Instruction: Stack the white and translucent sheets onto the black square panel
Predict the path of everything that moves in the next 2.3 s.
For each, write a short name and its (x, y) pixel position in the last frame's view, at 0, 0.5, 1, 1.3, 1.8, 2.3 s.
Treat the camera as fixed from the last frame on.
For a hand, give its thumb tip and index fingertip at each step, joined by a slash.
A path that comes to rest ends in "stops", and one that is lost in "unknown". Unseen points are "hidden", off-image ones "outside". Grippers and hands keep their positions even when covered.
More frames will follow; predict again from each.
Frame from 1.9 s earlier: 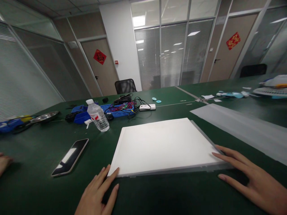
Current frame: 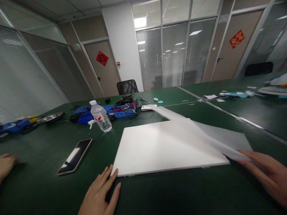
translucent plastic sheet: (188, 149) (164, 158) (166, 147) (163, 146) stops
left hand: (117, 185)/(118, 170) (117, 187)/(117, 171) (118, 186)/(117, 169) (116, 182)/(117, 169) (111, 179)/(116, 169) (115, 178)/(118, 166)

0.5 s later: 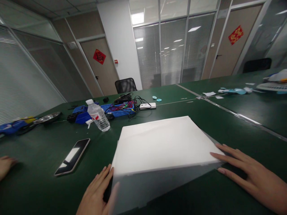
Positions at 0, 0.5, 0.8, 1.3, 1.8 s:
translucent plastic sheet: (162, 156) (164, 146) (161, 145) stops
left hand: (115, 186)/(115, 170) (116, 186)/(115, 168) (114, 182)/(115, 168) (109, 179)/(114, 169) (113, 178)/(116, 165)
right hand: (223, 171)/(213, 155) (219, 168)/(210, 154) (213, 168)/(205, 154) (212, 164)/(207, 150) (214, 149)/(212, 142)

